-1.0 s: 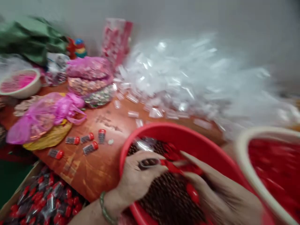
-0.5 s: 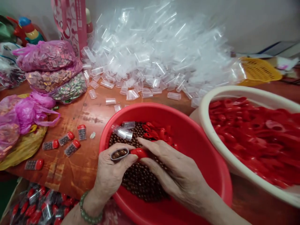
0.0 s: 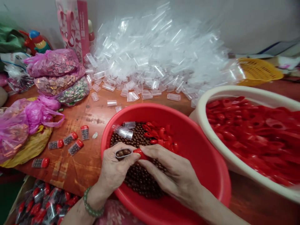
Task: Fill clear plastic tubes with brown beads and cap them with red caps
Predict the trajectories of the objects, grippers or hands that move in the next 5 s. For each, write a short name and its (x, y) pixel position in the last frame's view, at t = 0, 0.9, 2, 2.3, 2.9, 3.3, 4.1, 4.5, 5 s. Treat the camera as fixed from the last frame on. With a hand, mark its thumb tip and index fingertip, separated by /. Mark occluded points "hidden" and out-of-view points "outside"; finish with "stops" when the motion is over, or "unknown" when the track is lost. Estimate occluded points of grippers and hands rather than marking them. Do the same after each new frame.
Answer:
clear plastic tube: (123, 154) (143, 174) (142, 167) (141, 168) (147, 178) (140, 179) (58, 170) stops
red cap: (140, 154) (150, 169) (145, 158) (145, 160) (147, 165) (141, 166) (66, 171) stops
left hand: (140, 154)/(138, 153) (178, 195)/(150, 190) (165, 181)/(150, 186) (156, 176)/(156, 186) (143, 151)/(150, 167) (131, 159)/(142, 176) (96, 150)/(98, 142) (109, 153)/(116, 148) (124, 158)/(121, 155)
right hand: (142, 159)/(138, 154) (154, 176)/(148, 173) (143, 176)/(138, 152) (143, 177)/(137, 154) (145, 179)/(142, 157) (144, 178)/(137, 155) (136, 153)/(130, 151) (121, 152)/(117, 154) (148, 153)/(145, 156)

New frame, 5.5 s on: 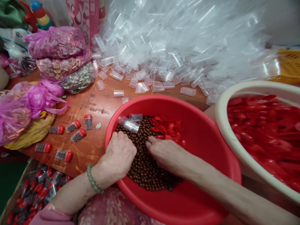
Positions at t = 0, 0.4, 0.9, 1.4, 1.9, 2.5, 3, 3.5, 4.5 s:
clear plastic tube: hidden hidden (150, 151) (145, 157) (142, 154) (140, 155) (138, 157) (141, 156) (136, 154)
left hand: (127, 149)/(127, 142) (126, 144)/(126, 141) (138, 158)/(149, 134) (146, 166)/(149, 136) (149, 170)/(160, 145) (149, 171)/(148, 136) (150, 168)/(156, 153) (151, 169)/(151, 161) (145, 161)/(149, 155)
right hand: (153, 149)/(147, 152) (137, 157)/(133, 152) (152, 161)/(140, 145) (150, 165)/(135, 149) (148, 170)/(133, 155) (153, 166)/(146, 161) (149, 162)/(143, 156) (162, 176)/(182, 179) (163, 137)/(158, 139)

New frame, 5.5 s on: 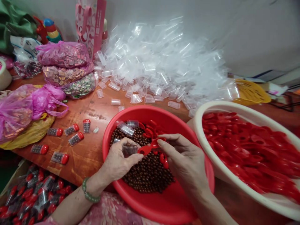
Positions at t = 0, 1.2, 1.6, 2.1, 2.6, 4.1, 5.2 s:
clear plastic tube: (131, 150) (139, 160) (136, 168) (138, 162) (139, 161) (137, 179) (70, 128)
red cap: (145, 150) (147, 150) (135, 153) (145, 153) (141, 153) hidden (76, 126)
clear plastic tube: (117, 141) (117, 141) (117, 141) (117, 141) (117, 141) (117, 141) (134, 163)
left hand: (146, 155)/(139, 151) (152, 170)/(155, 178) (144, 179)/(150, 186) (156, 172)/(151, 169) (152, 172)/(147, 169) (129, 156)/(130, 175) (116, 152)/(122, 150)
right hand: (158, 141)/(159, 139) (152, 153)/(140, 142) (147, 157)/(133, 153) (149, 156)/(142, 148) (146, 156)/(139, 150) (134, 176)/(128, 160) (130, 165)/(133, 165)

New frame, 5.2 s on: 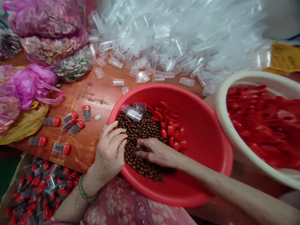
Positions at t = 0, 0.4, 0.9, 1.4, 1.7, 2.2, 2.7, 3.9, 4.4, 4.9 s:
clear plastic tube: (142, 150) (147, 156) (147, 157) (133, 137) (139, 140) (136, 140) (145, 145) (150, 146) (151, 144) (145, 151)
left hand: (123, 141)/(130, 138) (140, 155)/(136, 145) (150, 158)/(155, 152) (133, 142)/(139, 133) (138, 145)/(145, 140) (140, 149)/(144, 143) (151, 148)/(151, 146) (158, 150)/(160, 147) (164, 153)/(162, 148) (167, 161)/(156, 152)
right hand: (137, 152)/(140, 152) (138, 151)/(141, 153) (142, 148)/(145, 156) (142, 160)/(138, 164) (159, 139)/(144, 140) (154, 136)/(143, 135) (164, 137)/(158, 138) (162, 149)/(151, 144) (184, 145)/(173, 143) (161, 161)/(172, 166)

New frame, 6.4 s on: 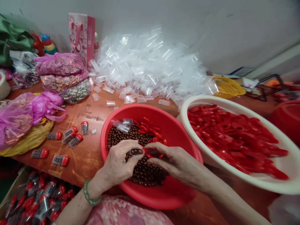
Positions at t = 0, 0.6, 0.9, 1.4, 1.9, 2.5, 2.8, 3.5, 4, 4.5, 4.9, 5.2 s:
clear plastic tube: (135, 153) (134, 151) (132, 150) (133, 153) (133, 153) (130, 152) (131, 163) (70, 138) (63, 146) stops
red cap: (146, 151) (143, 144) (142, 142) (132, 146) (135, 146) (130, 144) (132, 151) (76, 135) (70, 143) stops
clear plastic tube: (122, 127) (122, 127) (122, 127) (122, 127) (122, 127) (122, 127) (122, 127) (122, 127) (125, 139) (133, 147) (133, 148) (133, 149)
left hand: (140, 154)/(145, 150) (143, 155)/(143, 152) (140, 153)/(142, 149) (142, 159)/(145, 150) (143, 152)/(143, 156) (138, 148)/(139, 154) (127, 137)/(141, 163) (73, 132)/(78, 133) (118, 144)/(119, 136) (122, 149)/(127, 145) (115, 145)/(121, 139) (112, 144)/(117, 137)
right hand: (149, 158)/(144, 152) (144, 148)/(141, 140) (144, 143)/(142, 136) (138, 148)/(127, 142) (133, 156)/(128, 140) (128, 157)/(123, 135) (129, 163)/(126, 141) (121, 132)/(122, 125) (126, 143)/(122, 133) (130, 153)/(131, 148) (126, 150)/(123, 152) (117, 157)/(113, 149)

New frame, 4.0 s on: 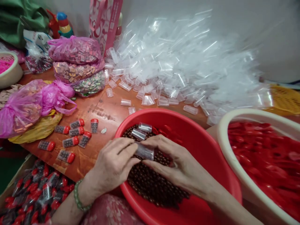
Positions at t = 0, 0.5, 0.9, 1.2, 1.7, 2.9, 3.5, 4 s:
clear plastic tube: (145, 152) (149, 158) (151, 162) (153, 166) (158, 174) (150, 170) (147, 165) (149, 163)
left hand: (136, 157)/(138, 146) (139, 163)/(146, 160) (130, 155)/(138, 150) (127, 153)/(135, 147) (156, 181)/(159, 152) (154, 177)/(158, 174) (159, 175)/(157, 167) (165, 173)/(156, 167)
right hand: (145, 157)/(142, 144) (145, 165)/(146, 159) (137, 157)/(133, 159) (127, 165)/(124, 155) (168, 195)/(145, 168) (152, 179)/(167, 179) (150, 182)/(144, 162) (155, 171)/(153, 164)

